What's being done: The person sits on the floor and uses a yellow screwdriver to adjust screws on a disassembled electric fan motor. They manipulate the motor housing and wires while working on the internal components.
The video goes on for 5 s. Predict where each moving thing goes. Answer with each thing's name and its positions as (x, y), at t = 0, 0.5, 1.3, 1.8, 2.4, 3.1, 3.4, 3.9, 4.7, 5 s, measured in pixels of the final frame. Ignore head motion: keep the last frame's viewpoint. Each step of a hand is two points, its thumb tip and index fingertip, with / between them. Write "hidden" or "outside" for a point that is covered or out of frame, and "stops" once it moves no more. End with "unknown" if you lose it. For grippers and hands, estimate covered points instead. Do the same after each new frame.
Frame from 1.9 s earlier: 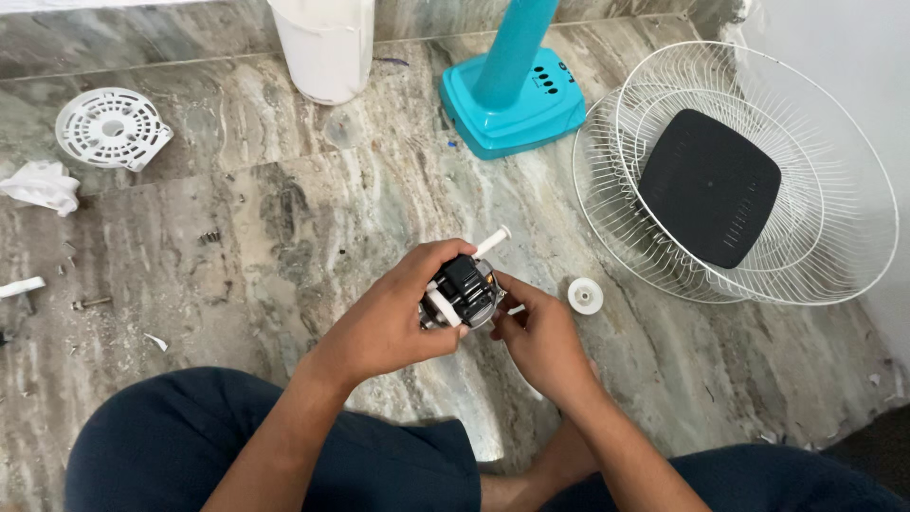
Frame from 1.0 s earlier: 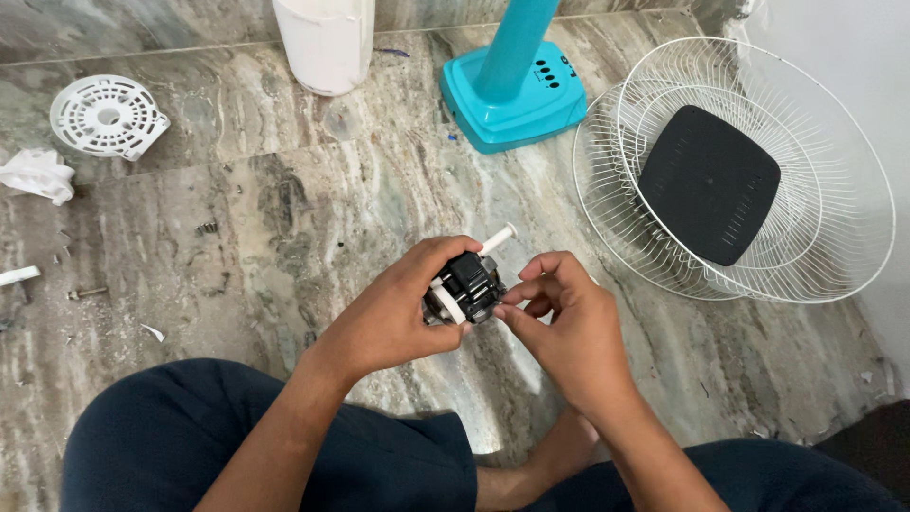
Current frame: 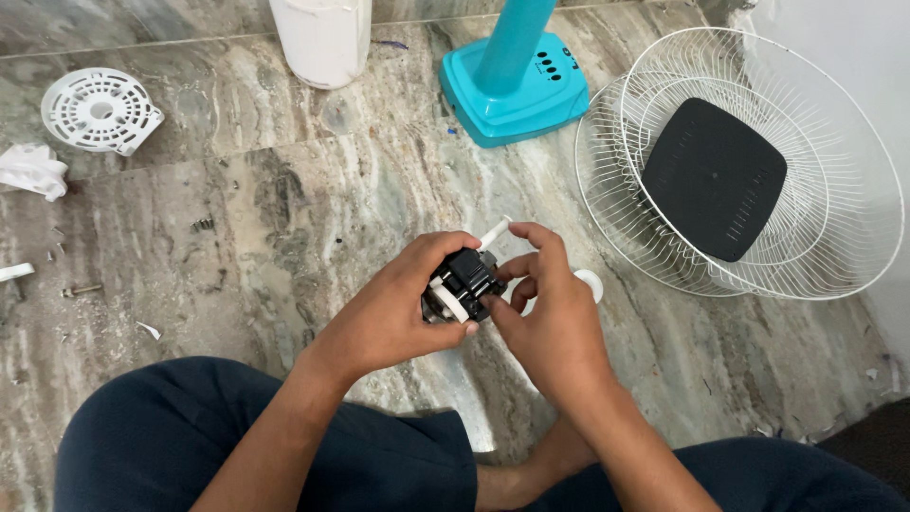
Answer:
right hand: (486, 309)/(514, 227) (499, 298)/(529, 246) (489, 296)/(512, 281) (500, 294)/(508, 284) (497, 292)/(514, 303) (497, 296)/(495, 282) (522, 285)/(514, 268) (510, 290)/(510, 282) (494, 295)/(501, 284) (495, 294)/(494, 283)

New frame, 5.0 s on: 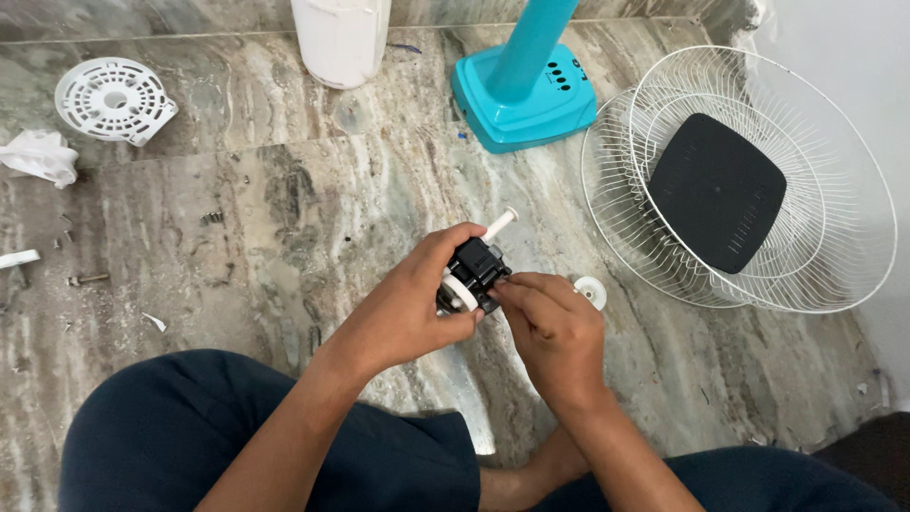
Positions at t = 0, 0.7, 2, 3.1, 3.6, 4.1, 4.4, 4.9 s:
yellow screwdriver: hidden hidden (620, 267) (553, 292) (529, 291) (528, 290) (525, 278) (516, 280)
left hand: (479, 316)/(480, 229) (475, 307)/(469, 215) (474, 315)/(475, 222) stops
right hand: (501, 295)/(501, 285) (505, 320)/(492, 280) (657, 230)/(645, 231) (555, 295)/(595, 278) (522, 298)/(556, 283) (520, 297)/(550, 277) (538, 288)/(546, 250) (520, 285)/(527, 255)

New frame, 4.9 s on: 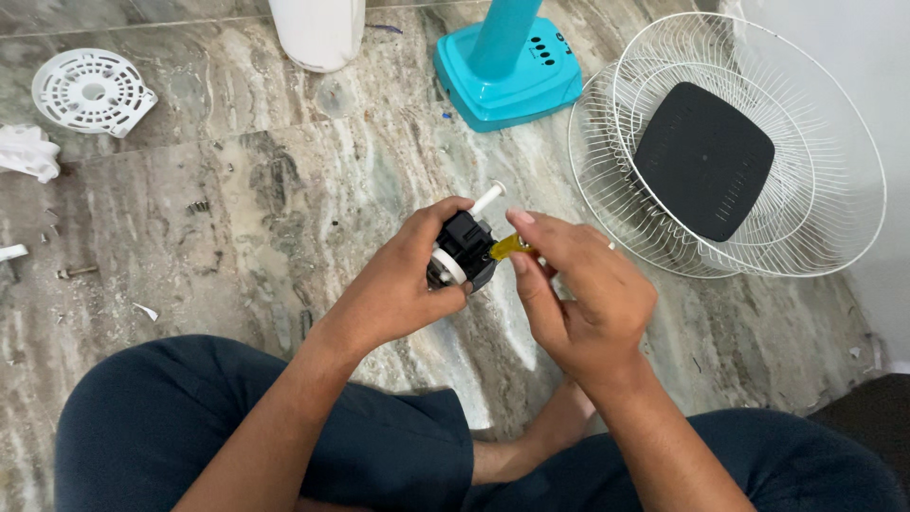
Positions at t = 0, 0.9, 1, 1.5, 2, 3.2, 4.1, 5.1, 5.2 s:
yellow screwdriver: (508, 246) (519, 246) (515, 251) (509, 242) (515, 237) (509, 239) (525, 235) (587, 195) (574, 199)
right hand: (512, 252)/(518, 219) (521, 247)/(534, 220) (523, 244)/(542, 229) (526, 265)/(531, 228) (537, 251)/(531, 218) (517, 244)/(533, 223) (509, 245)/(557, 240) (548, 225)/(654, 131) (530, 233)/(635, 125)

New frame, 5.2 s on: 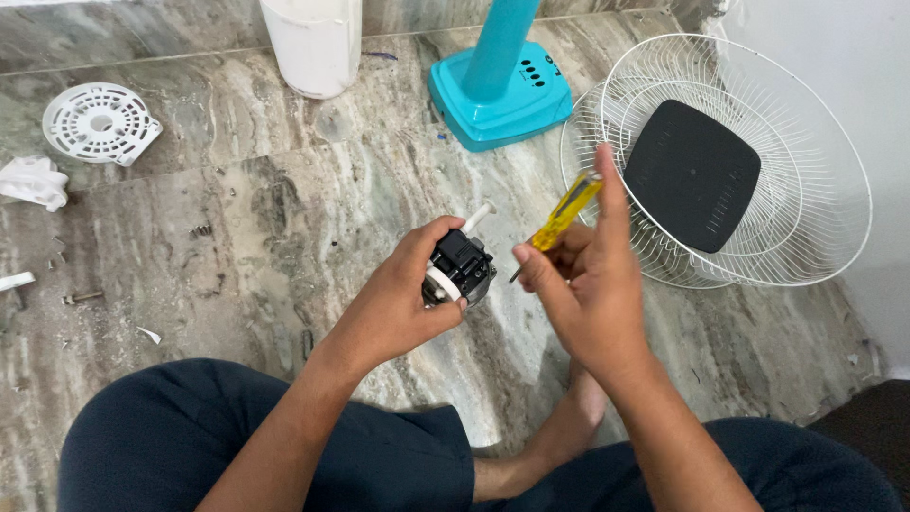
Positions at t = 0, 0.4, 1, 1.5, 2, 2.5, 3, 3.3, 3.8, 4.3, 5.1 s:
yellow screwdriver: (559, 222) (535, 238) (522, 248) (519, 250) (504, 258) (497, 262) (500, 267) (502, 258) stops
right hand: (519, 255)/(611, 153) (501, 273)/(584, 169) (503, 264)/(548, 215) (496, 262)/(540, 213) (504, 260)/(512, 227) (511, 261)/(509, 240) (510, 258)/(522, 240) (513, 258)/(510, 229) (513, 256)/(525, 235) (501, 258)/(514, 236) (514, 253)/(515, 229)

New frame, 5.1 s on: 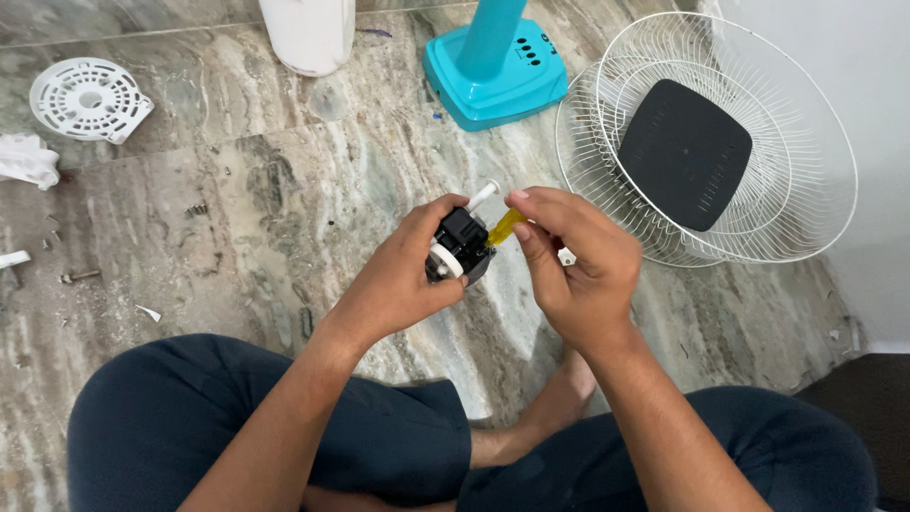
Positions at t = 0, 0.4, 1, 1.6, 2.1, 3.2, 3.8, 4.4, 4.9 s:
black and silver fan motor: (459, 247) (464, 250) (461, 246) (459, 236) (459, 236) (457, 236) (462, 241) (460, 239) (429, 222)
yellow screwdriver: (503, 228) (504, 233) (496, 236) (501, 224) (503, 220) (501, 223) hidden hidden (566, 195)
left hand: (462, 284)/(459, 200) (461, 288)/(468, 203) (457, 284)/(462, 199) (453, 268)/(449, 185) (483, 279)/(451, 187) (473, 271)/(449, 190) (476, 276)/(460, 195) (481, 275)/(455, 191) (451, 246)/(410, 180)
right hand: (513, 222)/(514, 197) (500, 232)/(519, 209) (498, 250)/(490, 212) (495, 237)/(513, 201) (507, 228)/(492, 195) (495, 236)/(483, 201) (488, 229)/(492, 209) (486, 218)/(494, 203) (539, 201)/(552, 155)

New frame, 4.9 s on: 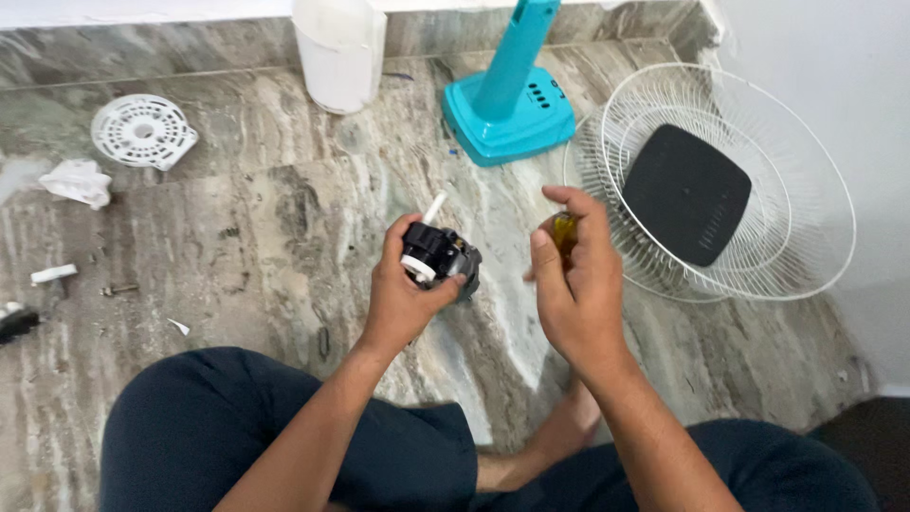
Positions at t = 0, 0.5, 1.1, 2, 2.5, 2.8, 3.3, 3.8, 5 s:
black and silver fan motor: (439, 257) (445, 271) (441, 278) (409, 296) (409, 296) (409, 296) (409, 296) (428, 312) (459, 326)
yellow screwdriver: (563, 235) (488, 283) (479, 280) (279, 189) (276, 190) (275, 191) (525, 249) (556, 330) (520, 335)
left hand: (460, 280)/(422, 219) (448, 269)/(418, 234) (443, 275)/(384, 240) (155, 181)/(155, 166) (156, 164)/(161, 150) (172, 164)/(174, 151) (336, 254)/(319, 233) (402, 356)/(384, 285) (461, 340)/(458, 293)
right hand: (539, 239)/(550, 199) (455, 309)/(471, 256) (450, 312)/(465, 258) (259, 202)/(265, 196) (263, 205)/(262, 199) (263, 204)/(261, 193) (483, 243)/(484, 227) (523, 330)/(517, 300) (495, 342)/(483, 311)

